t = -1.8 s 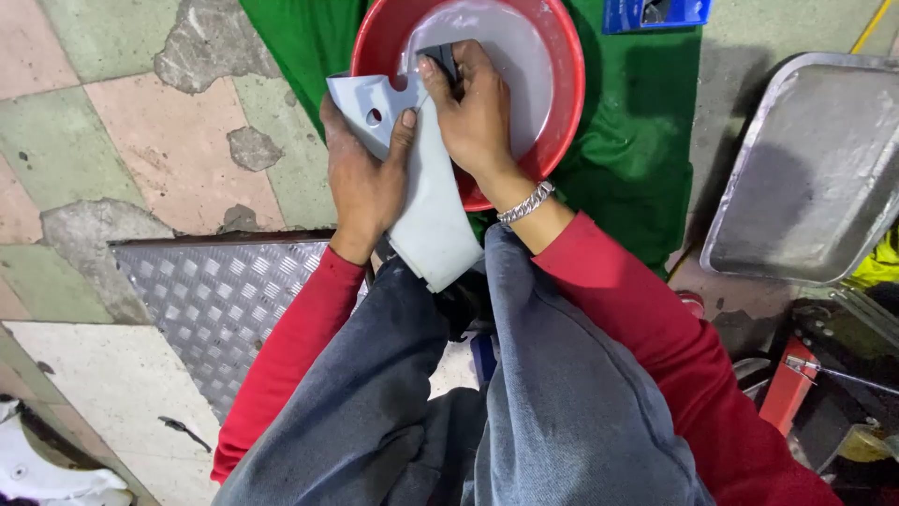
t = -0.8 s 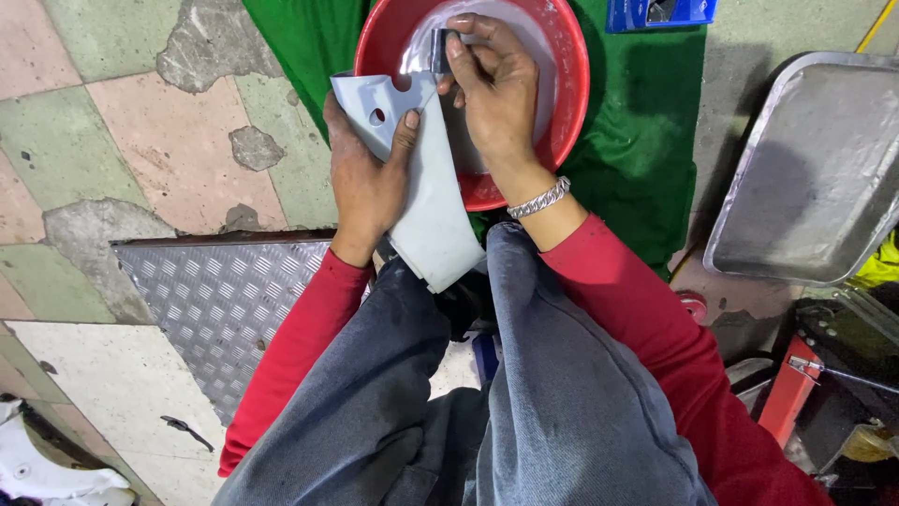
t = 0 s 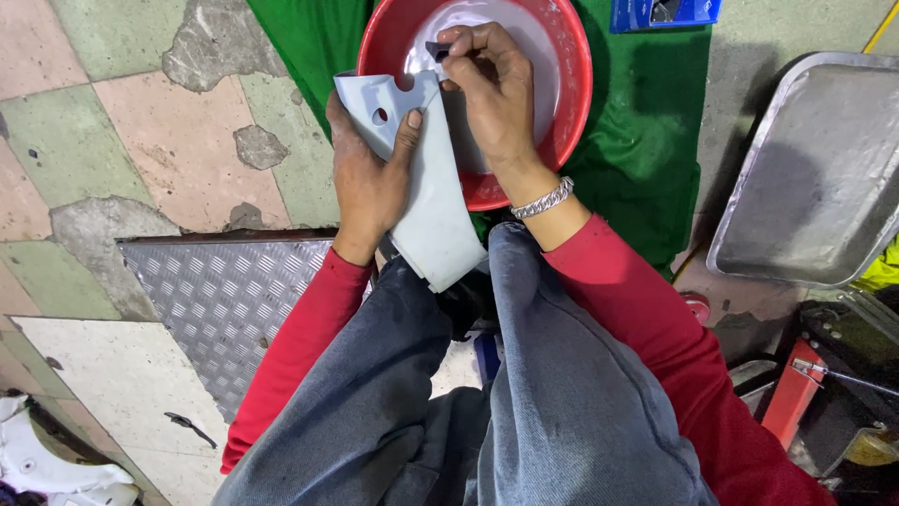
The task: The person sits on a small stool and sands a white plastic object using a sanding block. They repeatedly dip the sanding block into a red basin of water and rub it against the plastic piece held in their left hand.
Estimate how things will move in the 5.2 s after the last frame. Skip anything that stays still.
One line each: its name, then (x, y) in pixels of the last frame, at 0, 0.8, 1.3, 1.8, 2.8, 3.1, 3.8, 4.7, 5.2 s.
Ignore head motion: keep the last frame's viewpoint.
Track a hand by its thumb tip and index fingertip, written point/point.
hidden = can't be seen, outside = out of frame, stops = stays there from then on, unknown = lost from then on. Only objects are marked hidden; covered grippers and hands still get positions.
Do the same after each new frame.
dark gray sanding block: (440, 51) (441, 57) (448, 58) (456, 76) (456, 64) (455, 76) stops
right hand: (451, 65)/(453, 61) (434, 73)/(427, 45) (435, 73)/(434, 43) (430, 76)/(441, 74) (430, 61)/(447, 63) (426, 76)/(445, 82) (426, 70)/(447, 73) (431, 68)/(447, 70) (435, 68)/(453, 69)

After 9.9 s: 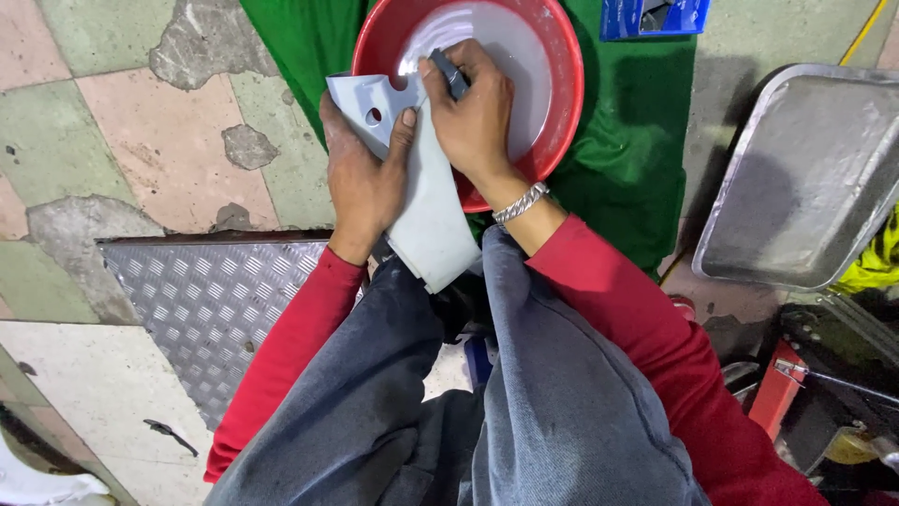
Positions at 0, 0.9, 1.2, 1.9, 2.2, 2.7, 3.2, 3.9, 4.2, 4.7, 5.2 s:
right hand: (426, 66)/(442, 79) (424, 68)/(439, 75) (428, 64)/(444, 70) (428, 64)/(445, 69) (420, 72)/(438, 74) (419, 73)/(436, 78) (422, 74)/(439, 79) (419, 76)/(435, 76) (426, 65)/(441, 70) (465, 92)/(473, 65) (429, 73)/(449, 72)

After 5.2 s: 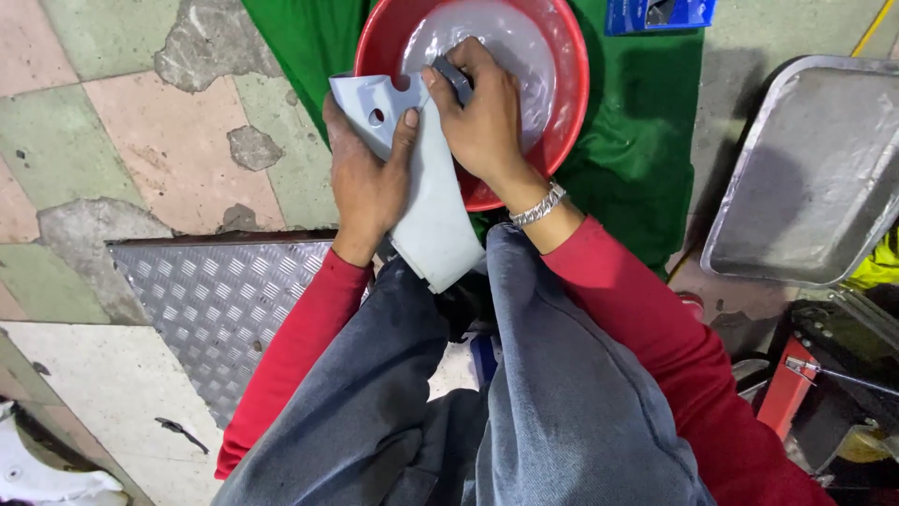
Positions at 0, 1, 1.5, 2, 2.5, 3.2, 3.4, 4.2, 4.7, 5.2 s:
right hand: (430, 77)/(449, 76) (430, 62)/(443, 68) (427, 78)/(444, 94) (426, 74)/(445, 87) (424, 69)/(449, 87) (425, 69)/(449, 84) (423, 75)/(448, 93) (425, 72)/(450, 88) (424, 71)/(449, 89) (425, 66)/(452, 76)

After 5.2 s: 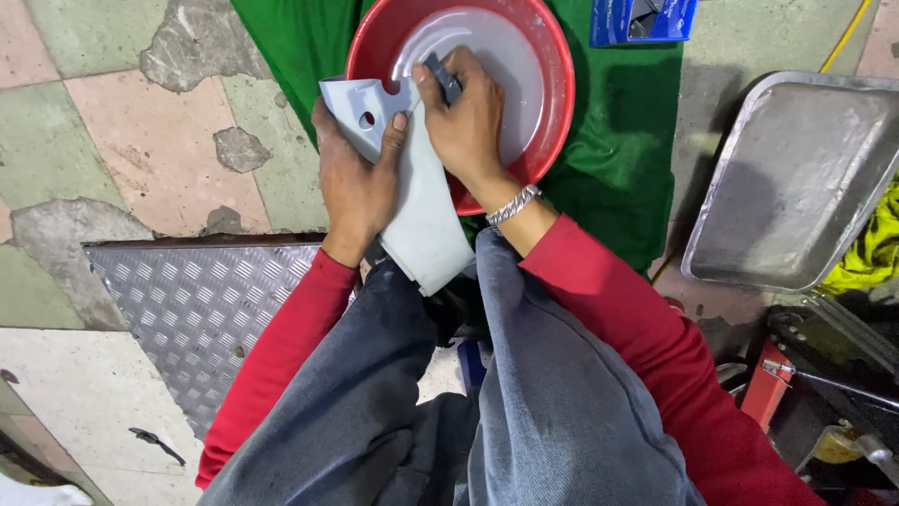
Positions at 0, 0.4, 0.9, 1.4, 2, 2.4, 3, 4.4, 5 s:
dark gray sanding block: (442, 77) (440, 87) (465, 70) (467, 81) (448, 94) (453, 88) (444, 101) (438, 96) (439, 78)
right hand: (417, 71)/(444, 81) (416, 81)/(441, 99) (480, 89)/(479, 79) (445, 85)/(446, 82) (447, 81)/(436, 80) (443, 96)/(448, 76) (435, 94)/(450, 99) (421, 87)/(427, 98) (420, 67)/(430, 80)

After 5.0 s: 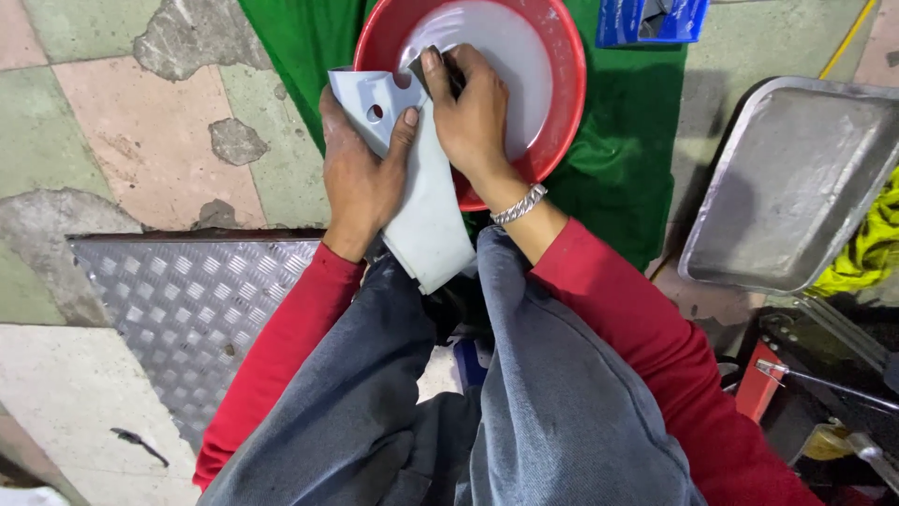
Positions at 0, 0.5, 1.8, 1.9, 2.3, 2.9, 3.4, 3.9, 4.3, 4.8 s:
dark gray sanding block: (445, 72) (443, 64) (450, 81) (452, 75) (451, 73) (449, 85) (449, 82) (453, 76) (449, 80) (468, 52)
right hand: (427, 59)/(436, 74) (422, 53)/(434, 72) (422, 65)/(449, 93) (422, 58)/(447, 88) (425, 57)/(446, 86) (423, 70)/(450, 95) (422, 66)/(445, 94) (429, 58)/(451, 91) (425, 68)/(450, 90) (470, 59)/(475, 54)

